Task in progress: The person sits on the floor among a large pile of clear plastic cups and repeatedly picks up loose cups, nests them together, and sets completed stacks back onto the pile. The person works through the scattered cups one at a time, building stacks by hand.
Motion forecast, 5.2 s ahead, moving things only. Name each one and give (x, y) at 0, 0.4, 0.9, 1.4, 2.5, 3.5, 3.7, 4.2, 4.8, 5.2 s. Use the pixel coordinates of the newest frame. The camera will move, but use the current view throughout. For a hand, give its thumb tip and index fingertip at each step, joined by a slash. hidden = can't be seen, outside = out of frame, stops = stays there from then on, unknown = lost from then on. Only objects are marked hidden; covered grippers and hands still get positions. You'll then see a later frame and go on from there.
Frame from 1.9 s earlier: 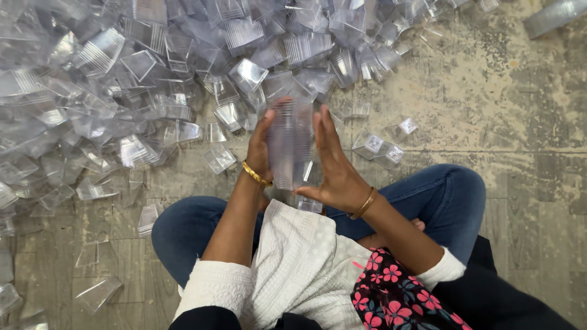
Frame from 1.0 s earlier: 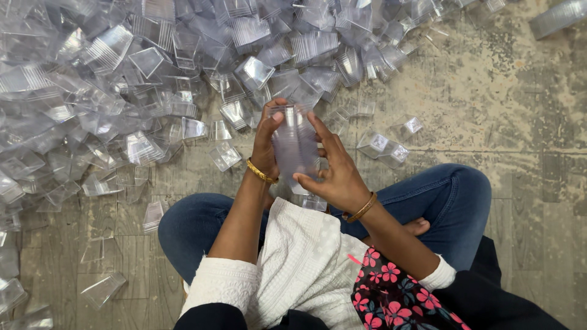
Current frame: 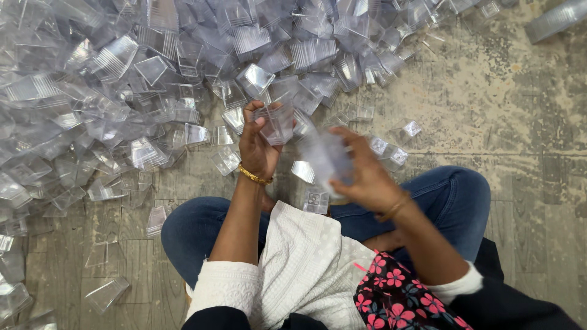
stack of nested clear plastic cups: (327, 158) (311, 130) (291, 115) (295, 118) (329, 158) (283, 128) (294, 137) (313, 166) (436, 123) (491, 91)
clear square plastic cup: (337, 128) (337, 128) (337, 128) (337, 128) (337, 128) (337, 128) (341, 130) (329, 137) hidden hidden
left hand: (266, 121)/(266, 107) (309, 155)/(296, 100) (291, 140)/(278, 100) (295, 143)/(277, 99) (313, 145)/(325, 123) (244, 108)/(269, 87) (264, 108)/(291, 99) (303, 129)/(311, 125) (278, 125)/(283, 113) (274, 131)/(279, 122)
right hand: (329, 179)/(341, 121) (326, 131)/(349, 84) (327, 142)/(316, 124) (328, 138)/(310, 133) (363, 111)/(359, 92) (333, 168)/(333, 150) (337, 127)/(338, 117) (337, 121)/(331, 114) (424, 135)/(450, 124) (477, 84)/(505, 86)

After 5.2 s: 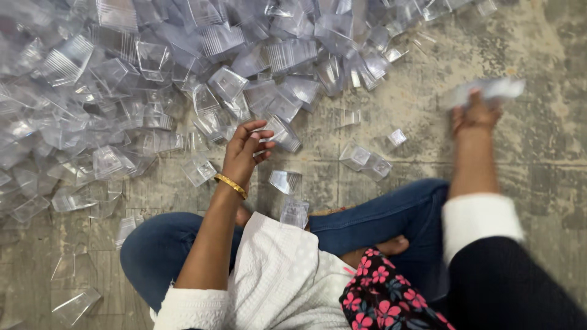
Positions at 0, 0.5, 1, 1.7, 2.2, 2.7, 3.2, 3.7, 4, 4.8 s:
stack of nested clear plastic cups: (486, 92) (518, 59) (559, 16) outside outside outside outside outside outside hidden
left hand: (255, 134)/(261, 123) (214, 126)/(214, 113) (205, 136)/(205, 122) (171, 169)/(171, 161) unknown
right hand: (472, 84)/(502, 87) (313, 172)/(306, 153) (449, 77)/(453, 69) (553, 10)/outside unknown

